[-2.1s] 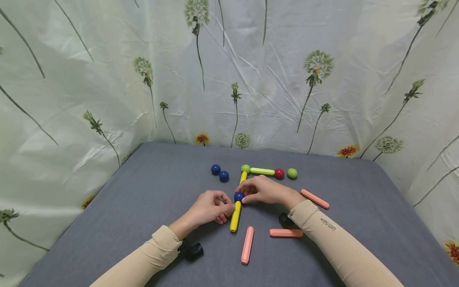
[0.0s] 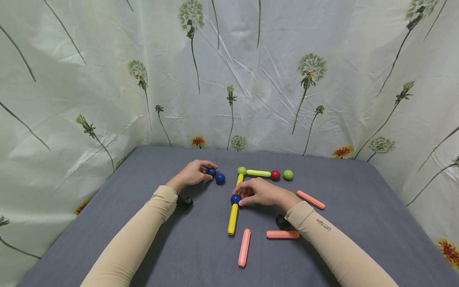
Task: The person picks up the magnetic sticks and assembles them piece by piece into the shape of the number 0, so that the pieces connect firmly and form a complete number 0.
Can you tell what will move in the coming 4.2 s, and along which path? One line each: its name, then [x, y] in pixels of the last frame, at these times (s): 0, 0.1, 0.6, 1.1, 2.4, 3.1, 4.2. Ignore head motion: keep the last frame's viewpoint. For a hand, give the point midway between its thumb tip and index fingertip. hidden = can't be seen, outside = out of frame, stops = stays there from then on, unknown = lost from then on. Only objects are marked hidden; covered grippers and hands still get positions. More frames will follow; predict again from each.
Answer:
blue magnetic ball: [212, 171] [212, 172] [207, 172] [204, 179] [220, 229] [225, 236] [228, 237]
left hand: [213, 174] [213, 174] [207, 173] [204, 181] [219, 231] [223, 239] [226, 240]

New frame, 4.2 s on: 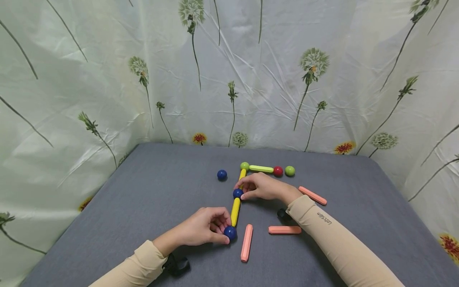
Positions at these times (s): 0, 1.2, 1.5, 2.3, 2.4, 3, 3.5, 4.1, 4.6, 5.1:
pink magnetic stick: [285, 230] [285, 230] [285, 231] [300, 234] [302, 235] [303, 235] hidden hidden hidden hidden
right hand: [236, 195] [246, 200] [251, 211] [274, 225] [277, 226] [268, 226] [250, 231] [246, 239] [248, 240] [254, 242]

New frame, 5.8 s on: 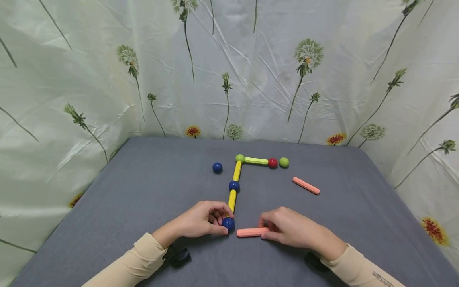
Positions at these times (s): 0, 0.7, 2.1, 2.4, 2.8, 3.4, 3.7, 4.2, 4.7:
right hand: [258, 237] [258, 237] [258, 237] [258, 235] [258, 234] [258, 228] [258, 212] [250, 176] [232, 163]

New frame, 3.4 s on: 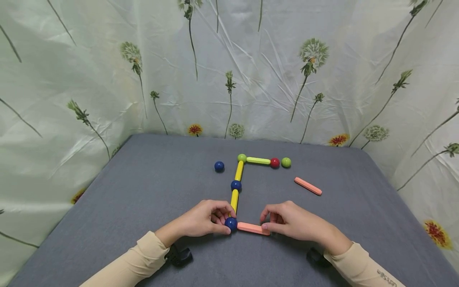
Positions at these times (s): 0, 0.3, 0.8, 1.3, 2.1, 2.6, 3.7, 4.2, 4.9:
blue magnetic ball: [219, 167] [219, 167] [219, 167] [219, 167] [219, 167] [218, 167] [227, 163] [248, 168] [266, 189]
right hand: [260, 228] [260, 212] [252, 176] [234, 163] [218, 163] [215, 167] [222, 166] [243, 170] [262, 193]

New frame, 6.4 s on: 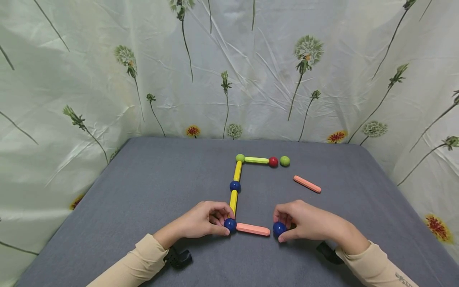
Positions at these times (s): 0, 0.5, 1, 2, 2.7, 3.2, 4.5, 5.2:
pink magnetic stick: hidden hidden hidden hidden [309, 225] [310, 225] [304, 216] [293, 206]
left hand: [229, 228] [230, 228] [230, 227] [231, 229] [252, 230] [266, 235] stops
right hand: [276, 235] [275, 237] [272, 239] [278, 236] [298, 226] [299, 223] [295, 216] [287, 205]

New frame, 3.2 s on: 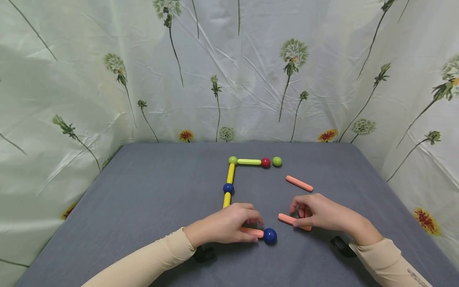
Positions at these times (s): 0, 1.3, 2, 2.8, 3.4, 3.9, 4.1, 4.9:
pink magnetic stick: [295, 222] [291, 215] [281, 206] [274, 207] [271, 209] stops
right hand: [290, 222] [287, 215] [279, 205] [273, 207] [270, 209] stops

